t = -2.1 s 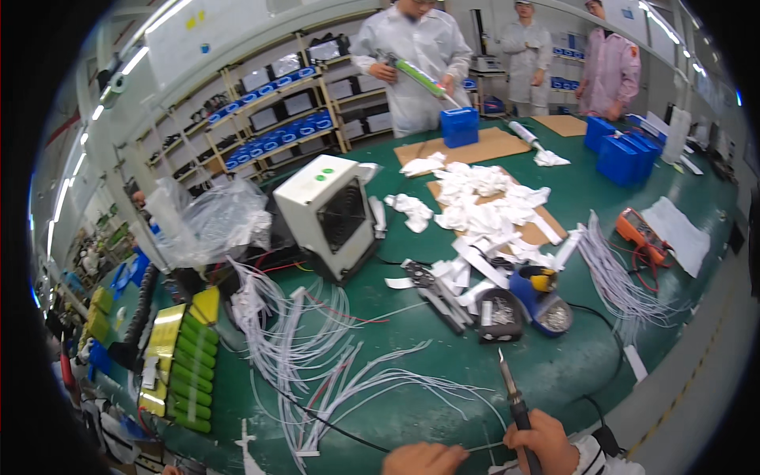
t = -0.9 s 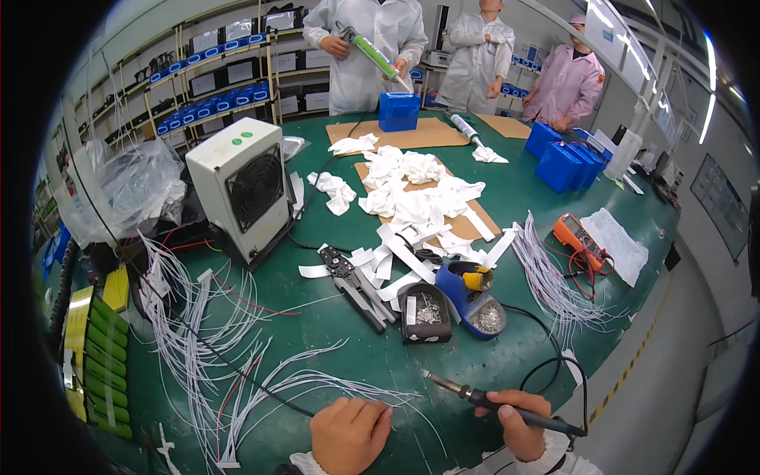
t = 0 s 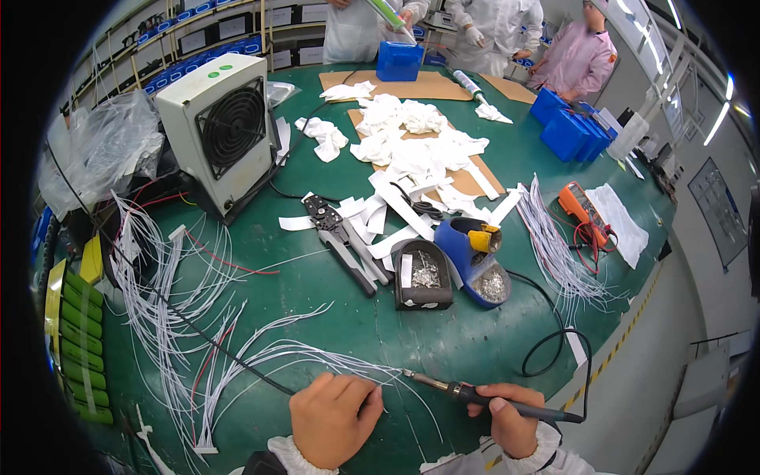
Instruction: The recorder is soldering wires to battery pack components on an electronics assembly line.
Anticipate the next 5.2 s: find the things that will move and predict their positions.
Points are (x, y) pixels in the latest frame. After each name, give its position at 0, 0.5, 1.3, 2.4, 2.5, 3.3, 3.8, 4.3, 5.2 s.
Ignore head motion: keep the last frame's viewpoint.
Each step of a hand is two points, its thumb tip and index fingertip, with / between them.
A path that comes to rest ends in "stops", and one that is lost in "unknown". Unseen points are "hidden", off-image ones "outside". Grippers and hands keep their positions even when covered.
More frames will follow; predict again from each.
soldering iron: (484, 398) (483, 398) (482, 398) (503, 391) (503, 393) (498, 396) (497, 397) (498, 397) (504, 407)
solder wire in black feed tube: (204, 336) (203, 334) (205, 336) (210, 336) (210, 336) (218, 335) (217, 337) (216, 332) (214, 324)
left hand: (373, 392)/(370, 393) (374, 392)/(370, 392) (375, 391)/(370, 392) (384, 396)/(383, 396) (389, 397)/(388, 397) (392, 393)/(390, 396) (393, 392)/(390, 394) unknown
right hand: (495, 403)/(481, 390) (491, 403)/(476, 390) (491, 402)/(477, 389) (513, 397)/(498, 383) (514, 396)/(498, 384) (505, 399)/(490, 389) (504, 399)/(489, 388) (506, 400)/(489, 389) (515, 415)/(502, 400)

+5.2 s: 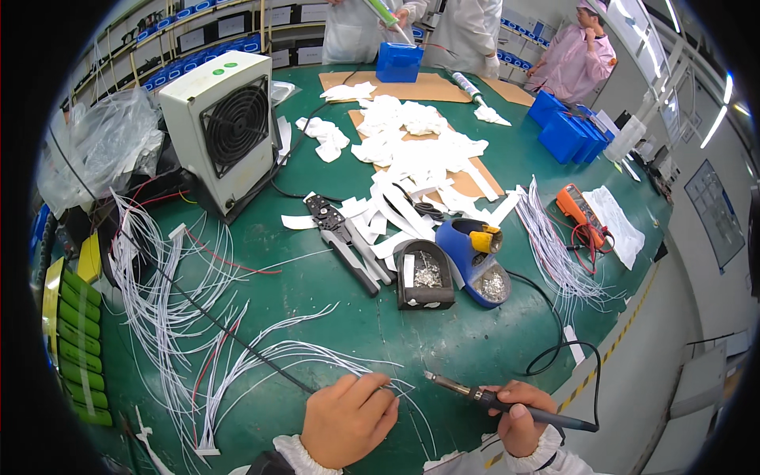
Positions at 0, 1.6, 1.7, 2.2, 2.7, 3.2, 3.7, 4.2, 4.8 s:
soldering iron: (505, 404) (506, 408) (501, 414) (439, 388) (442, 368) (455, 384) (483, 404) (493, 423) (483, 440)
solder wire in black feed tube: (216, 324) (200, 326) (202, 328) (199, 320) (202, 324) (201, 324) (203, 325) (220, 324) (216, 330)
left hand: (389, 403)/(388, 401) (353, 403)/(353, 398) (356, 408)/(358, 404) (350, 400)/(345, 397) (351, 398)/(346, 396) (353, 400)/(348, 397) (345, 395)/(342, 393) (364, 421)/(361, 420) (366, 416)/(362, 416)
right hand: (515, 411)/(502, 397) (519, 410)/(506, 398) (513, 416)/(500, 404) (426, 419)/(427, 410) (440, 396)/(427, 384) (458, 410)/(436, 398) (477, 406)/(468, 386) (506, 431)/(494, 411) (481, 443)/(474, 427)

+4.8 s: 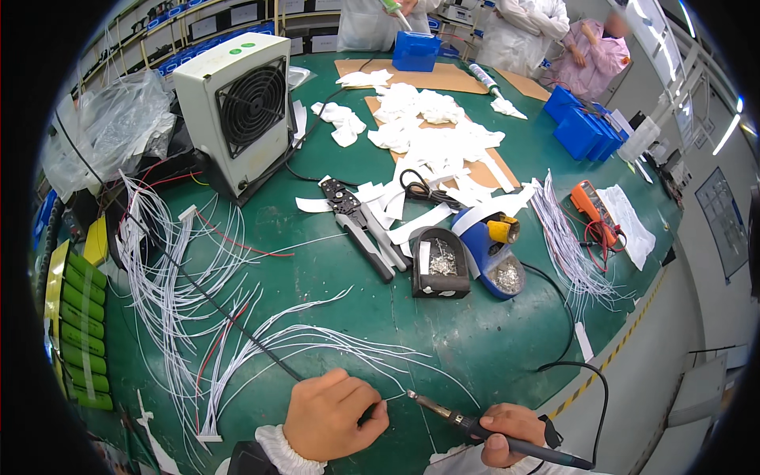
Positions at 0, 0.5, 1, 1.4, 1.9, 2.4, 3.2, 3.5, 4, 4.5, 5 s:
soldering iron: (492, 435) (491, 435) (492, 436) (495, 433) (496, 414) (494, 411) (491, 411) (492, 411) (523, 375) (492, 388) (469, 359)
solder wire in black feed tube: (223, 312) (223, 313) (224, 315) (224, 314) (216, 318) (221, 314) (222, 317) (222, 317) (213, 323) (201, 327) (197, 317)
left hand: (374, 405)/(370, 405) (377, 403)/(372, 405) (375, 404)/(371, 404) (377, 406)/(373, 406) (377, 391)/(376, 387) (376, 393)/(374, 391) (377, 391)/(375, 390) (376, 392)/(377, 389) (365, 390)/(367, 388) (356, 382)/(353, 380) (354, 376)/(354, 371)
right hand: (490, 437)/(484, 421) (491, 438)/(482, 421) (490, 438)/(483, 421) (496, 438)/(487, 421) (497, 417)/(491, 398) (491, 412)/(484, 395) (491, 414)/(483, 395) (492, 415)/(485, 395) (508, 381)/(515, 352) (496, 391)/(483, 371) (462, 375)/(466, 349)

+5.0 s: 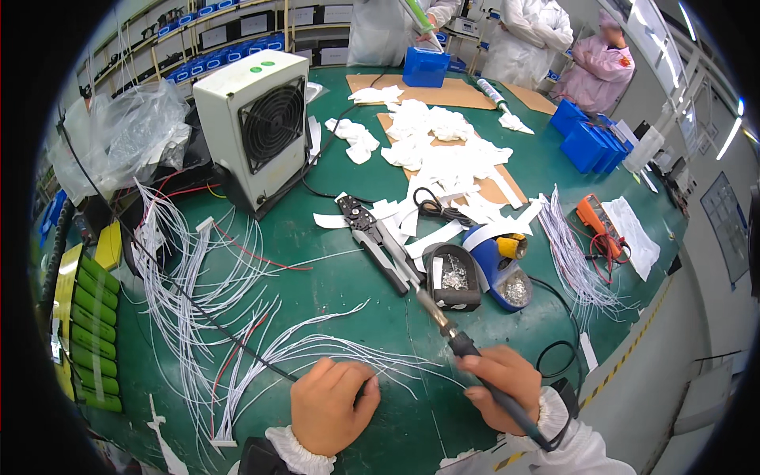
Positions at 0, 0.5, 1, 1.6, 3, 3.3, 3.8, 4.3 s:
soldering iron: (480, 367) (416, 357) (449, 350) (495, 348) (480, 375) (479, 375) (480, 375) (488, 355)
solder wire in black feed tube: (218, 327) (194, 313) (229, 318) (219, 320) (214, 315) (214, 316) (216, 317) (206, 319)
white wire harness with one red wire: (274, 351) (276, 358) (271, 359) (259, 362) stops
left hand: (369, 384)/(370, 380) (334, 355)/(334, 354) (388, 398)/(384, 391) (359, 381)/(355, 374) (345, 383)/(341, 379) (346, 382)/(341, 379) (352, 382)/(342, 380) (343, 384)/(334, 382)
right hand: (473, 382)/(477, 358) (408, 379)/(396, 365) (413, 372)/(423, 358) (492, 362)/(494, 338) (504, 374)/(483, 368) (505, 373)/(483, 368) (504, 373)/(484, 366) (516, 357)/(494, 346)

